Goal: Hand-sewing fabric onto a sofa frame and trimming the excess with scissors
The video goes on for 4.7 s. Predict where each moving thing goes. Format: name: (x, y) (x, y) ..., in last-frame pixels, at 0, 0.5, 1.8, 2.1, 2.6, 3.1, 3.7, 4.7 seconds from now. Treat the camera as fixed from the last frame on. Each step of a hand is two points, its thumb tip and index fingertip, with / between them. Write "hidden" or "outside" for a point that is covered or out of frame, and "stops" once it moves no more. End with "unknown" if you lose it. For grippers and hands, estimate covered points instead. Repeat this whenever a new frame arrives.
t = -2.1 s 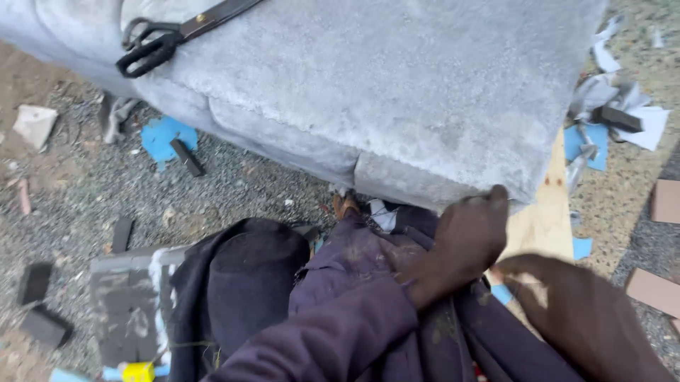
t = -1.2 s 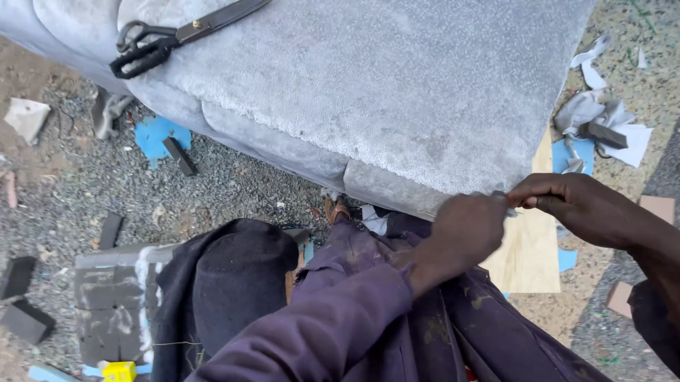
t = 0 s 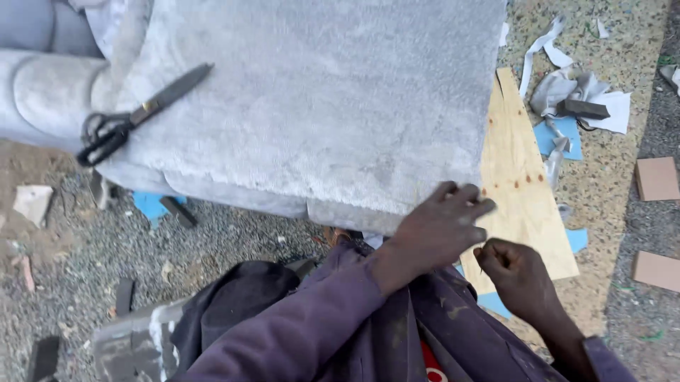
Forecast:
curved sewing needle with thread: (480, 258) hidden (460, 236) (454, 227) hidden hidden (476, 221) (430, 230)
left hand: (473, 243)/(477, 241) (448, 258)/(447, 276) (445, 240)/(448, 237) (438, 233)/(443, 230) (455, 246)/(461, 235) (452, 241)/(457, 227) (472, 209)/(465, 197) (436, 241)/(439, 246)
right hand: (477, 251)/(503, 271) (464, 254)/(430, 256) (484, 222)/(477, 251) (487, 206)/(480, 236) (482, 201)/(495, 231) (454, 282)/(446, 282) (482, 238)/(482, 254) (467, 251)/(447, 241)

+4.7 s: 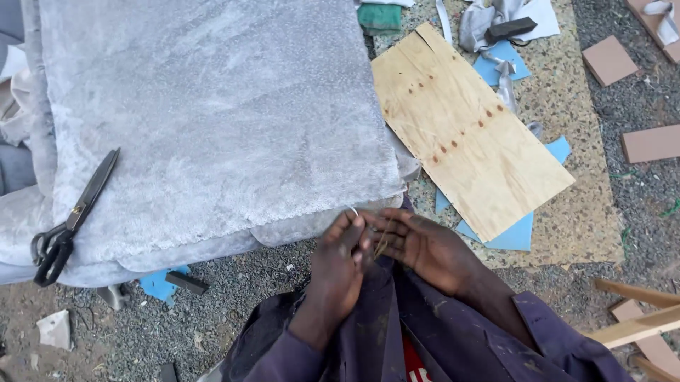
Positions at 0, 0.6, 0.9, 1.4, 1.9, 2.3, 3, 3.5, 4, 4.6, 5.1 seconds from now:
curved sewing needle with thread: (354, 212) (347, 196) (366, 184) (347, 180) (336, 174) (381, 194) (386, 216) (402, 204) (371, 201) (387, 219) (384, 215)
left hand: (364, 219)/(367, 224) (357, 200)/(364, 200) (367, 189)/(385, 189) (356, 185)/(367, 186) (345, 180)/(355, 182) (365, 200)/(378, 188) (374, 208)/(376, 212) (403, 208)/(403, 203) (367, 202)/(367, 208) (379, 215)/(378, 212) (378, 216)/(378, 216)
right hand: (402, 216)/(382, 214) (440, 190)/(438, 200) (441, 188)/(422, 191) (378, 229)/(373, 227) (407, 248)/(406, 256) (404, 219)/(401, 220) (402, 218)/(396, 220) (404, 221)/(399, 223) (400, 219)/(395, 225) (400, 216)/(395, 213) (400, 214)/(397, 213)

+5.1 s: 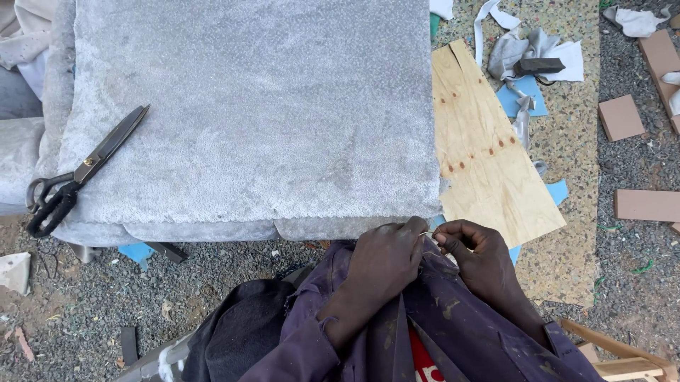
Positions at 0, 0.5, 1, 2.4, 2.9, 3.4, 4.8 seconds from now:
curved sewing needle with thread: (428, 235) (429, 233) (429, 234) hidden hidden (444, 212) hidden
left hand: (424, 234)/(421, 233) (417, 231)/(414, 240) (413, 224)/(417, 218) (445, 223)/(434, 216) (414, 223)/(411, 209) (430, 212)/(435, 208) (420, 209)/(417, 200)
right hand: (437, 234)/(433, 232) (442, 230)/(437, 231) (438, 235)/(435, 235) (400, 248)/(403, 248) (468, 267)/(455, 266) (444, 221)/(438, 228) (461, 227)/(460, 228)

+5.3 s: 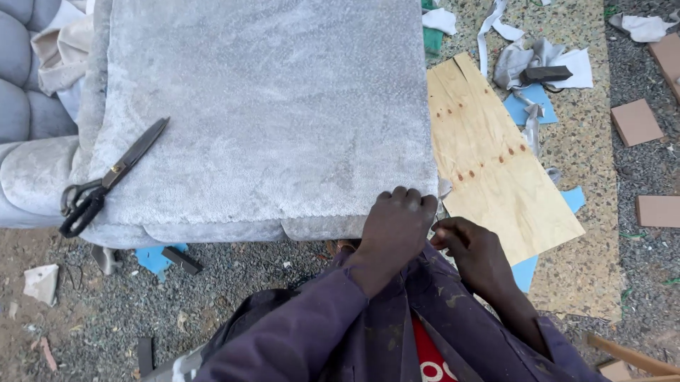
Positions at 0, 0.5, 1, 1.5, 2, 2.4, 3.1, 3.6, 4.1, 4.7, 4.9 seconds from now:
curved sewing needle with thread: (436, 215) hidden hidden hidden (481, 273) (466, 272) (450, 265) (530, 288) (484, 311) (459, 250) (455, 245)
left hand: (424, 210)/(423, 207) (460, 227)/(455, 231) (496, 261)/(509, 257) (463, 294)/(479, 293) (483, 293)/(482, 310) (472, 293)/(470, 308) (498, 343)/(529, 345) (552, 289)/(570, 283) (517, 320)/(531, 296) (433, 247)/(432, 247) (433, 242)/(431, 244)
right hand: (438, 230)/(434, 231) (449, 239)/(449, 251) (505, 254)/(501, 285) (449, 256)/(443, 227) (450, 224)/(442, 233) (441, 237)/(435, 232) (462, 269)/(451, 270) (538, 271)/(543, 270) (453, 233)/(445, 238) (449, 209)/(440, 210) (448, 210)/(440, 211)

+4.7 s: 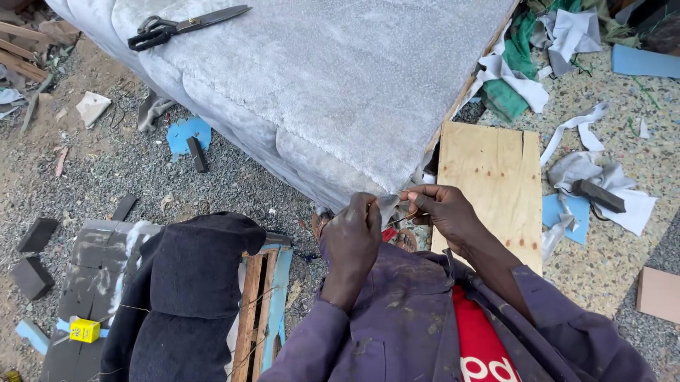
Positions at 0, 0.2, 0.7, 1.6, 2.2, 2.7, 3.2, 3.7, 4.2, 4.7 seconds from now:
curved sewing needle with thread: (391, 221) (390, 214) (395, 209) (390, 213) hidden hidden (397, 214) (424, 234) (347, 243) (387, 203)
left hand: (373, 205)/(372, 205) (375, 201)/(373, 202) (378, 201)/(379, 202) (380, 212)/(381, 212) (401, 203)/(393, 193) (388, 200)/(387, 204) (391, 193)/(391, 187) (420, 235)/(424, 227) (357, 248)/(366, 258) (371, 212)/(377, 205)
right hand: (409, 195)/(403, 195) (408, 195)/(402, 195) (409, 196)/(403, 197) (397, 221)/(390, 222) (398, 226)/(392, 226) (425, 204)/(426, 193) (402, 198)/(407, 212) (434, 236)/(431, 248) (399, 206)/(394, 219) (404, 214)/(396, 220)

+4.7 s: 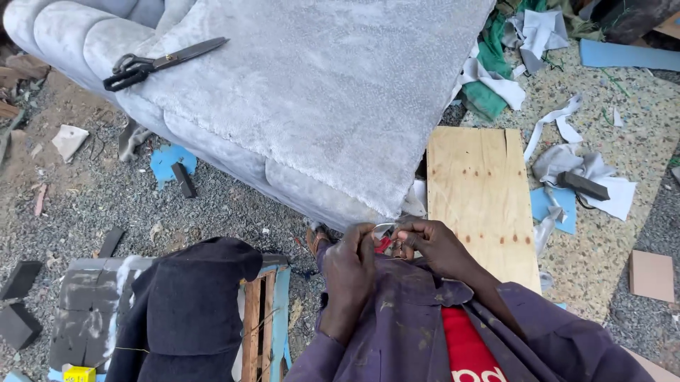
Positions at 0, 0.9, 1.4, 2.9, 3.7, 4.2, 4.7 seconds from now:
curved sewing needle with thread: (384, 225) (391, 228) (391, 226) hidden hidden (377, 245) (376, 233)
left hand: (368, 236)/(373, 228) (377, 221)/(380, 213) (378, 211)/(385, 209) (399, 214)/(404, 212) (441, 208)/(456, 208) (365, 249)/(377, 253) (372, 241)/(377, 237)
right hand: (400, 232)/(393, 238) (402, 233)/(391, 229) (400, 232)/(388, 230) (387, 259)/(384, 260) (392, 263)/(387, 258) (397, 240)/(387, 244) (411, 242)/(402, 246)

